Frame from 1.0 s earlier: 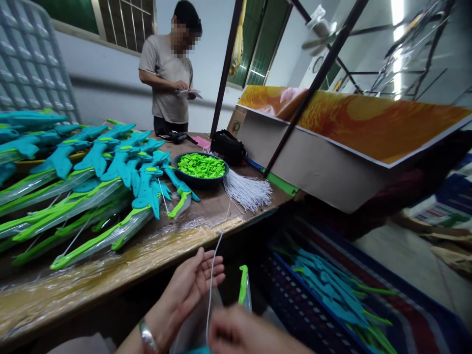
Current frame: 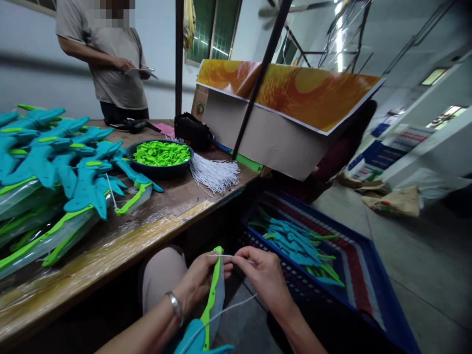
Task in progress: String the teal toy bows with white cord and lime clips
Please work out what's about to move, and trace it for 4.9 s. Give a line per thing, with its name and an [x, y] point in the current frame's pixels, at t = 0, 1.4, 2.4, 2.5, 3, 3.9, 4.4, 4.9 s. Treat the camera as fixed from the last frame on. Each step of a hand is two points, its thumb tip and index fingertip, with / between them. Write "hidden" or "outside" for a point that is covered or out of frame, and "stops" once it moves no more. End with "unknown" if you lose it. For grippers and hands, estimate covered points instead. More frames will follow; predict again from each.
teal and lime toy bow: [192, 337] [198, 348] [205, 352] outside outside outside outside outside
white cord: [235, 306] [228, 308] [232, 309] [229, 312] [132, 325] hidden hidden hidden
left hand: [227, 252]/[224, 251] [231, 255]/[231, 243] [225, 248]/[227, 249] [227, 249]/[228, 253] unknown
right hand: [234, 254]/[233, 263] [233, 253]/[231, 260] [227, 252]/[227, 254] [225, 254]/[224, 248] unknown

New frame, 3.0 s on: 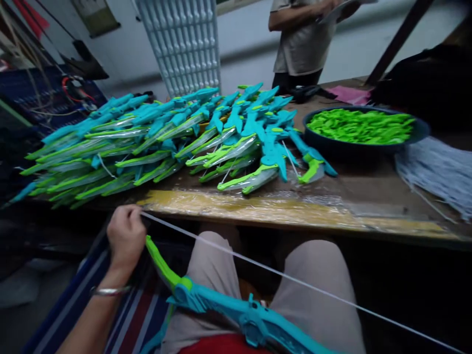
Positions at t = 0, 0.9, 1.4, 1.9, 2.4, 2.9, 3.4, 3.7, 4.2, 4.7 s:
teal and lime toy bow: [252, 325] [209, 292] [179, 264] [182, 264] [183, 264] [190, 280] [193, 291] [191, 291] [187, 291] [192, 291]
white cord: [295, 280] [149, 243] [136, 248] [128, 253] [131, 254] [138, 250] [144, 243] [148, 240] [159, 244] [172, 250]
left hand: [146, 213]/[146, 213] [145, 240]/[155, 244] [127, 245]/[132, 250] [124, 248]/[127, 253] [125, 248]/[129, 252] [137, 242]/[144, 243] [145, 236]/[150, 240] [141, 237]/[148, 238] [138, 239]/[144, 241] [147, 237]/[156, 235]

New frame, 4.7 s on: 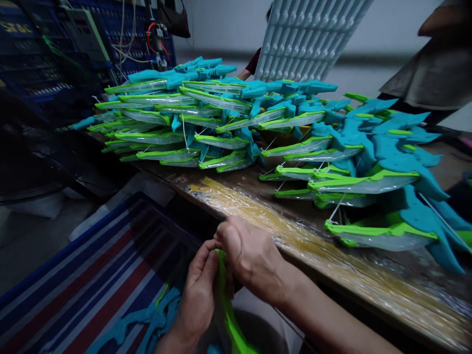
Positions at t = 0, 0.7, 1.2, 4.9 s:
teal and lime toy bow: [236, 336] [238, 334] [237, 336] outside
white cord: [280, 315] hidden hidden [300, 319]
left hand: [219, 251]/[223, 248] [233, 261]/[234, 265] [229, 261]/[233, 268] outside
right hand: [227, 232]/[221, 242] [222, 263]/[231, 262] [225, 259]/[237, 266] outside

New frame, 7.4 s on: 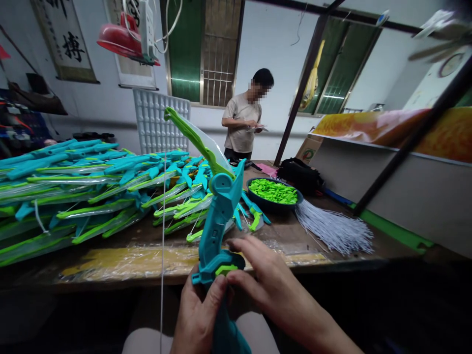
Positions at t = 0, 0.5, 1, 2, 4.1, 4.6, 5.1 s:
teal and lime toy bow: [215, 270] [202, 240] [192, 218] [180, 241] [202, 195] [188, 172] hidden
white cord: [163, 256] [170, 221] [174, 198] [202, 266] [230, 140] hidden hidden
lime plastic clip: [226, 269] [209, 269] [189, 220] hidden hidden hidden hidden
right hand: [230, 269]/[223, 254] [214, 274]/[216, 255] [250, 182]/[250, 185] [200, 236]/[193, 243] [250, 192]/[253, 160] unknown

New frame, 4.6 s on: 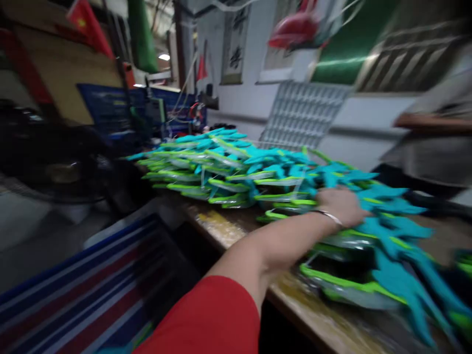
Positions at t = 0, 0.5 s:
left hand: [381, 211]/[360, 217] [172, 246]/[179, 244]

